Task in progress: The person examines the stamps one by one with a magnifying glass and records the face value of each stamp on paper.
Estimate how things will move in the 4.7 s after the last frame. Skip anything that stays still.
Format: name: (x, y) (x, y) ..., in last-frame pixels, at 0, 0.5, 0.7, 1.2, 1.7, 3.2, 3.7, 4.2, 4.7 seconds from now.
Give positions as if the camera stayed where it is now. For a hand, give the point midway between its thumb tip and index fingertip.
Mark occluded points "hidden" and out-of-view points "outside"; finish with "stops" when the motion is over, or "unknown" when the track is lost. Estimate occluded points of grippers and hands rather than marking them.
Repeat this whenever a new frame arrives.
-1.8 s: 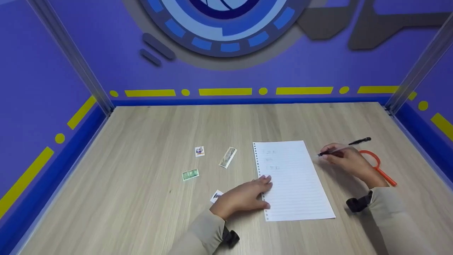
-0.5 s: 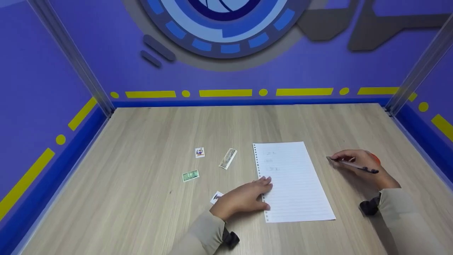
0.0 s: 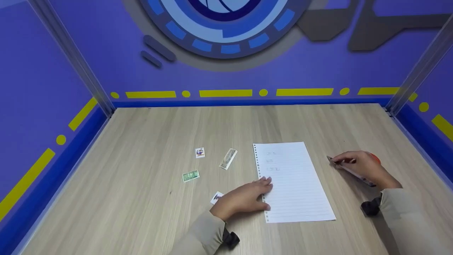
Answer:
clear pen with black grip and cap: (352, 171) (338, 180) (340, 180) (339, 181) (340, 182) (346, 183) stops
orange magnifying glass: (377, 159) (377, 159) (377, 159) (377, 159) (377, 159) (377, 159) (377, 159) (377, 159) (380, 169)
left hand: (273, 198) (273, 198) (273, 198) (273, 198) (273, 198) (276, 200) (269, 194) (243, 174) (211, 158)
right hand: (338, 166) (338, 168) (337, 168) (337, 168) (337, 166) (367, 156) (374, 162) (376, 166) (378, 172)

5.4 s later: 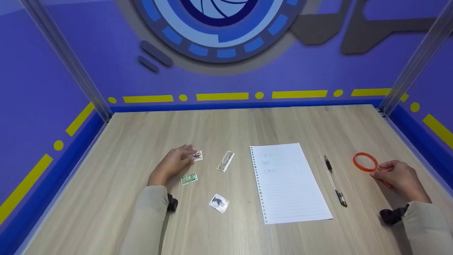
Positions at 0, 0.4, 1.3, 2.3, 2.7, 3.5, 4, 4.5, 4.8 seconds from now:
orange magnifying glass: (372, 167) (369, 167) (358, 165) (302, 142) (272, 142) (222, 154) (211, 163) stops
right hand: (376, 176) (372, 175) (362, 172) (309, 148) (278, 147) (230, 159) (219, 166) stops

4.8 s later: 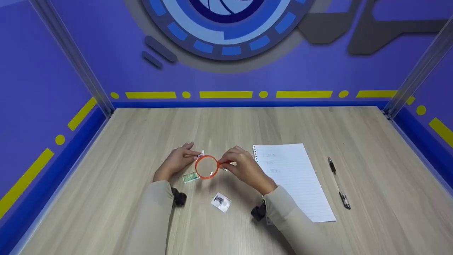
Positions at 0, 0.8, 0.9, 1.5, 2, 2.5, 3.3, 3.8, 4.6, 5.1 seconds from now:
orange magnifying glass: (214, 166) (236, 146) (242, 144) (275, 137) (300, 140) (330, 145) (359, 155) (364, 163) (365, 169) (365, 169)
right hand: (221, 168) (242, 153) (248, 150) (280, 143) (305, 147) (333, 151) (360, 163) (364, 170) (365, 176) (367, 174)

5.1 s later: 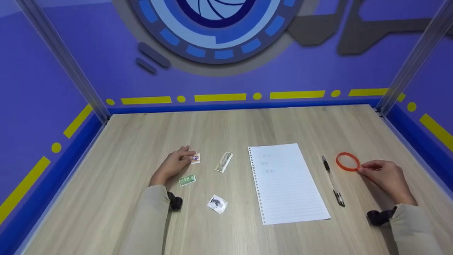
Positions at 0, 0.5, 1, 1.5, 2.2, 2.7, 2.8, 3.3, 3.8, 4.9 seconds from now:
clear pen with black grip and cap: (333, 181) (333, 181) (333, 181) (333, 181) (333, 181) (333, 181) (333, 181) (336, 179) (331, 180) (315, 157)
left hand: (196, 158) (196, 154) (204, 151) (231, 158) (260, 183) (269, 195) (269, 196) stops
right hand: (360, 171) (358, 165) (348, 164) (341, 164) (335, 166) (332, 166) (332, 166) (329, 167) (328, 170) (324, 165)

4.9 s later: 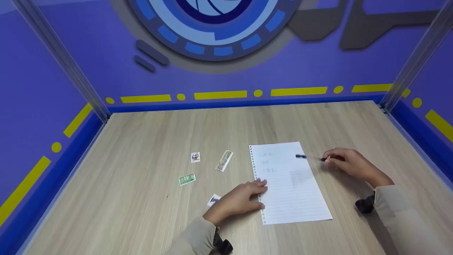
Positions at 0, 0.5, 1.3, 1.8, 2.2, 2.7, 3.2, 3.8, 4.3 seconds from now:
clear pen with black grip and cap: (315, 158) (311, 144) (313, 155) (308, 160) (304, 159) (293, 160) (293, 162) (296, 164) (295, 165)
right hand: (326, 163) (315, 163) (303, 171) (292, 175) (285, 174) (276, 175) stops

